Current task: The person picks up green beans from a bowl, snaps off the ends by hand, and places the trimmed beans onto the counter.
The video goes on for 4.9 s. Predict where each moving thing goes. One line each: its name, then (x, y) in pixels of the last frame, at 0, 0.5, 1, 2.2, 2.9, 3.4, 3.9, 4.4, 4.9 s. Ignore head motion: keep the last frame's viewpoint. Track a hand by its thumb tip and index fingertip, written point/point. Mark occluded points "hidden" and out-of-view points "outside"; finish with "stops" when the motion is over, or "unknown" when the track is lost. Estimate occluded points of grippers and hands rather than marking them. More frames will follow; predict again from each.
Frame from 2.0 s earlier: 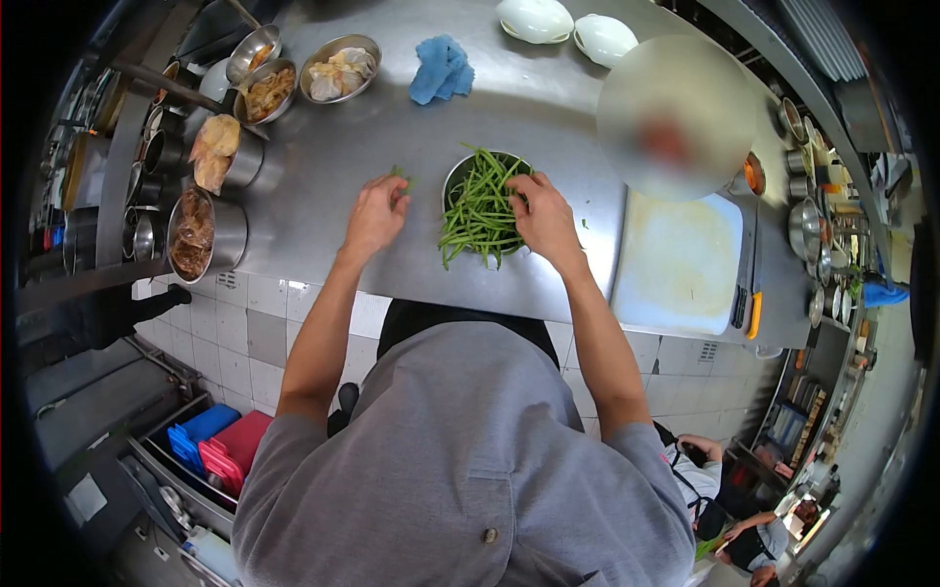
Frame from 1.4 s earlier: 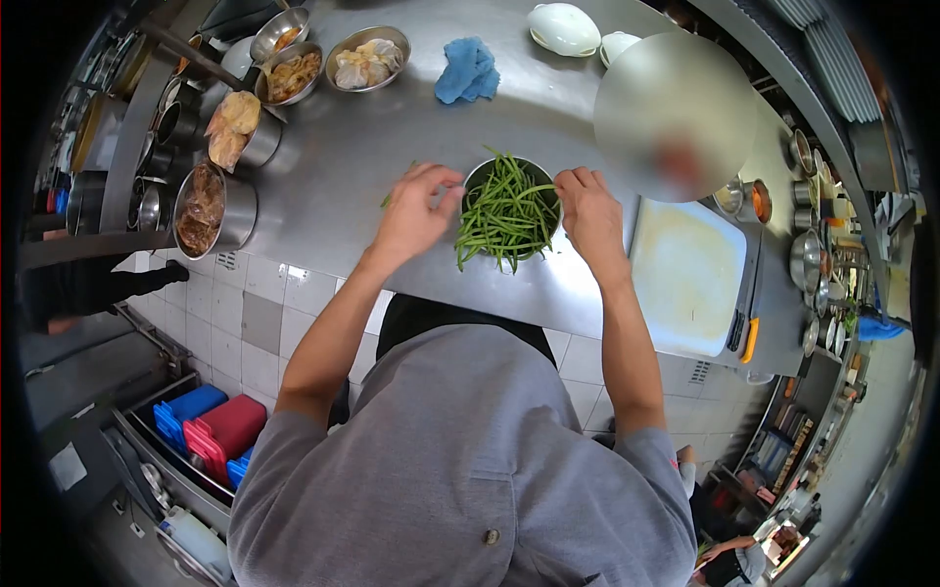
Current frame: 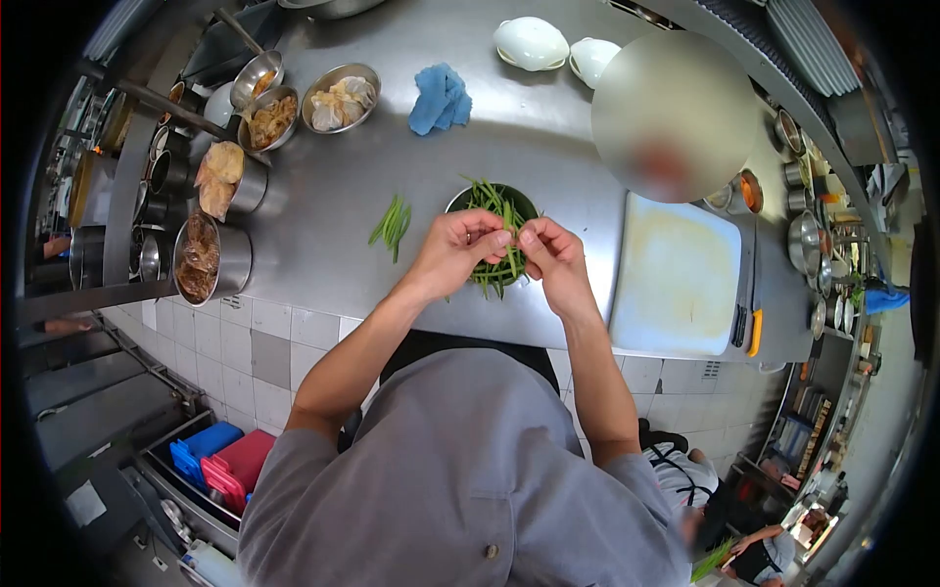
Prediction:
green bean: (510, 247) (482, 205) (489, 245) hidden hidden hidden hidden hidden hidden
green bean: hidden hidden hidden (484, 199) (511, 222) (535, 241) (505, 202) (519, 222) (529, 258)
left hand: (506, 235)/(509, 234) (473, 200)/(481, 195) (493, 222)/(496, 221) (432, 218)/(426, 211) (492, 231)/(496, 220) (528, 249)/(526, 248) (511, 212)/(515, 213) (509, 209)/(511, 209) (525, 257)/(528, 247)
right hand: (523, 232)/(520, 241) (508, 235)/(506, 232) (497, 261)/(497, 256) (509, 217)/(492, 204) (529, 230)/(530, 228) (543, 237)/(543, 240) (566, 247)/(566, 250) (536, 245)/(532, 245) (526, 258)/(532, 259)

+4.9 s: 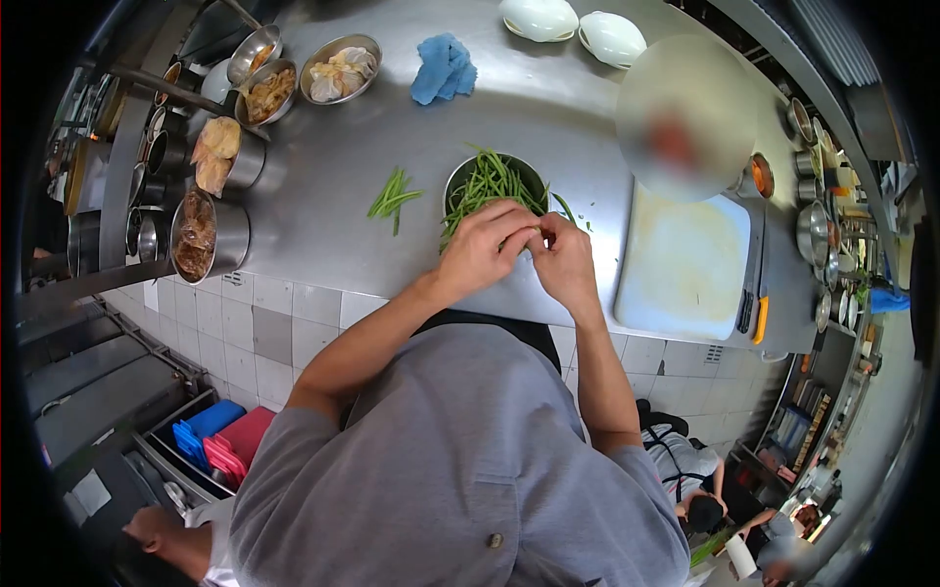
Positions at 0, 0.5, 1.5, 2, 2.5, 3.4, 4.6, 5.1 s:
green bean: (535, 230) (515, 228) (404, 193) hidden hidden hidden hidden hidden
green bean: hidden hidden hidden (506, 214) (518, 200) (524, 220) (436, 179) (436, 179)
green bean: hidden hidden hidden hidden hidden hidden (491, 164) (516, 155)
left hand: (530, 229)/(533, 219) (518, 214)/(522, 210) (419, 187)/(411, 179) (491, 209)/(500, 197) (517, 191)/(516, 192) (523, 208)/(524, 208) (497, 195)/(497, 188) (520, 149)/(515, 148)
right hand: (531, 231)/(537, 232) (523, 240)/(531, 236) (520, 213)/(526, 212) (525, 215)/(524, 213) (576, 200)/(578, 201) (522, 231)/(525, 235) (571, 242)/(576, 235) (559, 227)/(560, 214)

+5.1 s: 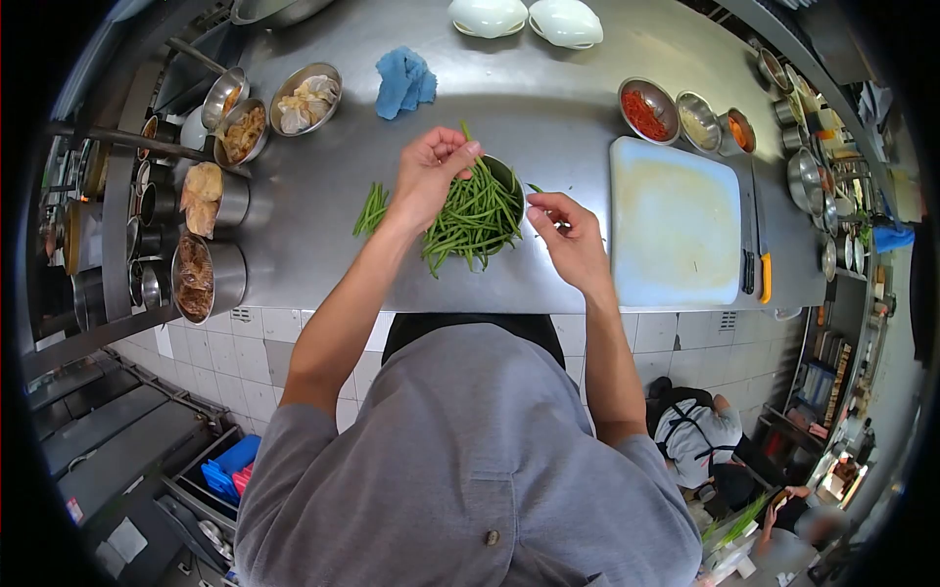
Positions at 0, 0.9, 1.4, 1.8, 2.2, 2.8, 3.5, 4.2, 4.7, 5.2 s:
green bean: (474, 151) (500, 206) (507, 217) (438, 181) (375, 194) hidden hidden hidden hidden hidden
green bean: hidden hidden hidden hidden hidden (505, 199) (484, 204) (502, 221) (499, 219) (455, 185)
left hand: (476, 145)/(472, 145) (496, 218)/(497, 207) (502, 219)/(501, 220) (442, 183)/(444, 185) (382, 192)/(381, 196) (380, 197)/(376, 194) (472, 185)/(475, 186) (493, 255)/(492, 245) (509, 239)/(502, 236) (479, 198)/(473, 193)
right hand: (529, 214)/(529, 202) (508, 192)/(504, 202) (512, 204)/(508, 213) (556, 216)/(559, 218) (552, 227)/(556, 214) (520, 213)/(526, 212) (515, 222)/(512, 223) (520, 198)/(528, 205) (518, 200)/(524, 208) (520, 220)/(521, 209)

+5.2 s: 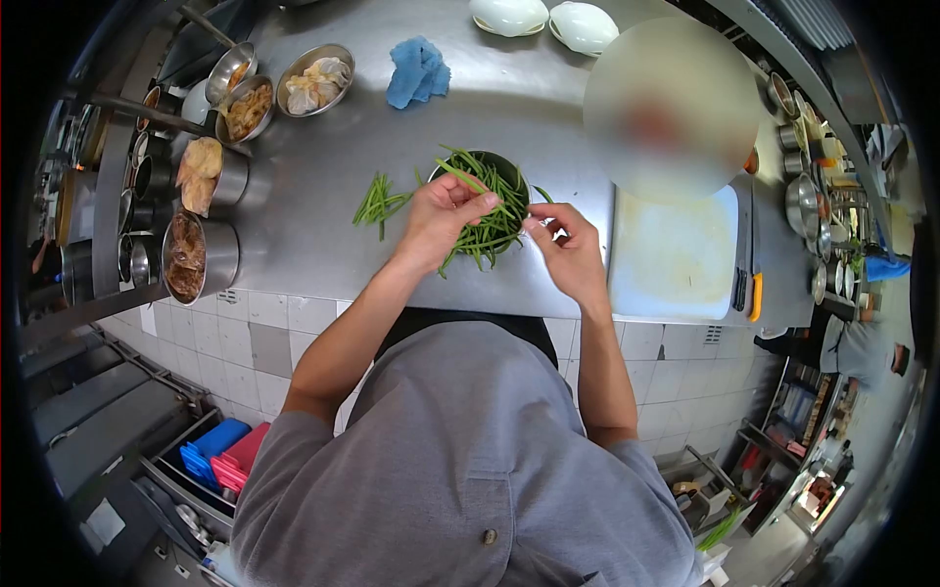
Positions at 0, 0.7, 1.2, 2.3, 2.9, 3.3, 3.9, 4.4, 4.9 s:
steel bowl of green beans: (480, 204) (480, 204) (480, 204) (504, 195) stops
green bean: (468, 182) (514, 250) (421, 206) hidden hidden hidden hidden hidden hidden
green bean: hidden hidden hidden hidden hidden (505, 192) (546, 210) (540, 235) (535, 225)
left hand: (493, 198)/(487, 192) (514, 263)/(515, 254) (423, 194)/(421, 191) (431, 197)/(427, 190) (513, 212)/(517, 199) (524, 187)/(521, 182) (532, 211)/(532, 205) (530, 244)/(534, 235) (531, 215)/(536, 211)
right hand: (531, 223)/(532, 212) (520, 225)/(520, 224) (550, 229)/(557, 233) (554, 209)/(552, 206) (596, 234)/(593, 228) (604, 231)/(602, 225) (564, 212)/(562, 201) (548, 234)/(546, 240) (581, 231)/(581, 240)

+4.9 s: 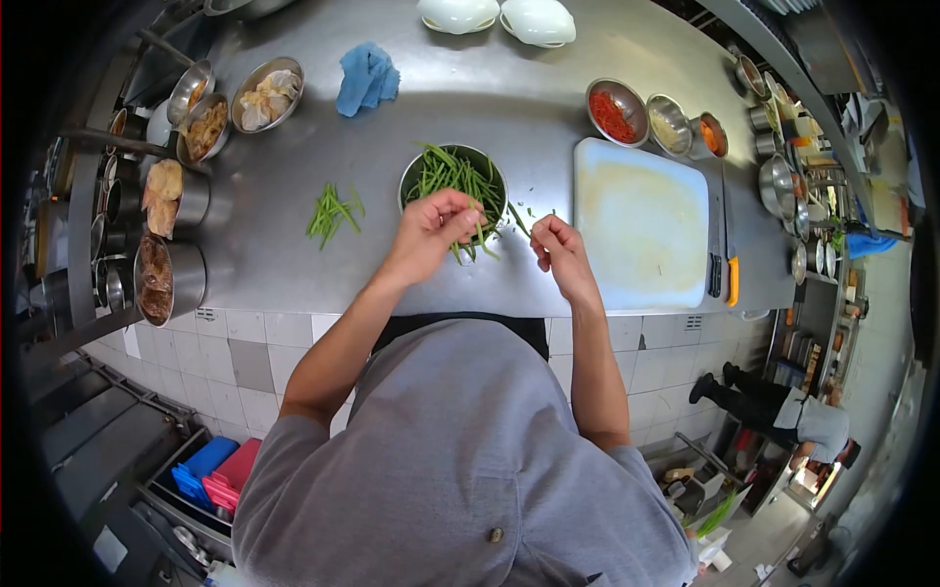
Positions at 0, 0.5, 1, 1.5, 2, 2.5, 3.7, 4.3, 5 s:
green bean: (479, 226) (487, 217) (499, 217) (510, 232) (399, 191) (337, 216) hidden hidden hidden
green bean: hidden hidden hidden hidden hidden hidden (475, 187) (485, 201) (455, 169)
left hand: (474, 215)/(480, 212) (469, 194)/(475, 186) (474, 238)/(474, 233) (495, 251)/(496, 246) (390, 210)/(388, 206) (350, 213)/(344, 205) (468, 194)/(468, 187) (481, 204)/(481, 201) (449, 168)/(453, 166)
right hand: (533, 228)/(534, 237) (506, 239)/(505, 234) (526, 215)/(526, 218) (550, 215)/(539, 226) (540, 232)/(543, 223) (483, 218)/(485, 210) (495, 198)/(496, 178) (493, 201)/(495, 198) (518, 210)/(517, 207)

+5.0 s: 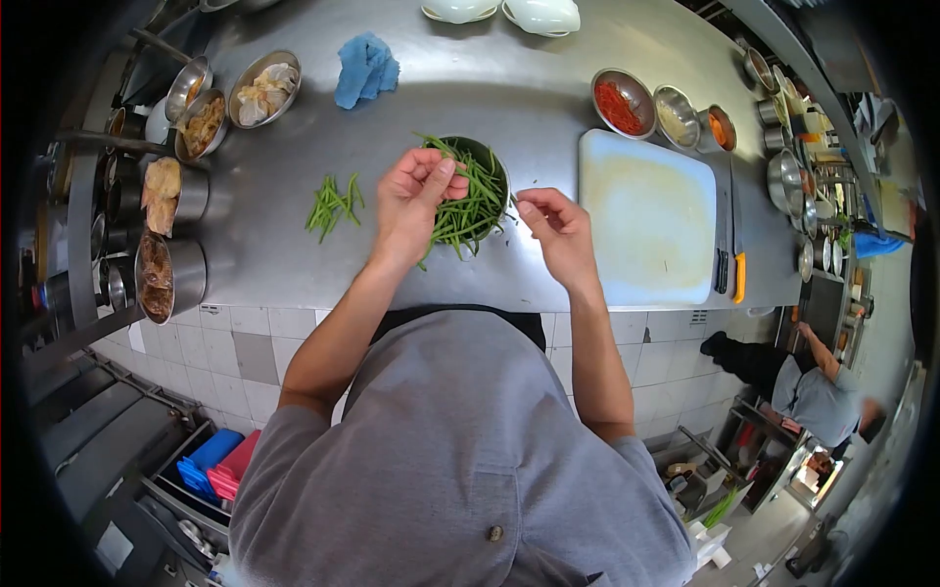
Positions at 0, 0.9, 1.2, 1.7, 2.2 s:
green bean: (454, 163) (487, 224) (372, 190) (339, 201) hidden
left hand: (447, 162)/(452, 160) (474, 225)/(476, 216) (381, 187)/(378, 180) (351, 198)/(345, 185) (410, 184)/(406, 170)
right hand: (520, 205)/(519, 201) (495, 240)/(502, 236) (536, 225)/(544, 222) (494, 217)/(499, 205) (526, 306)/(541, 299)

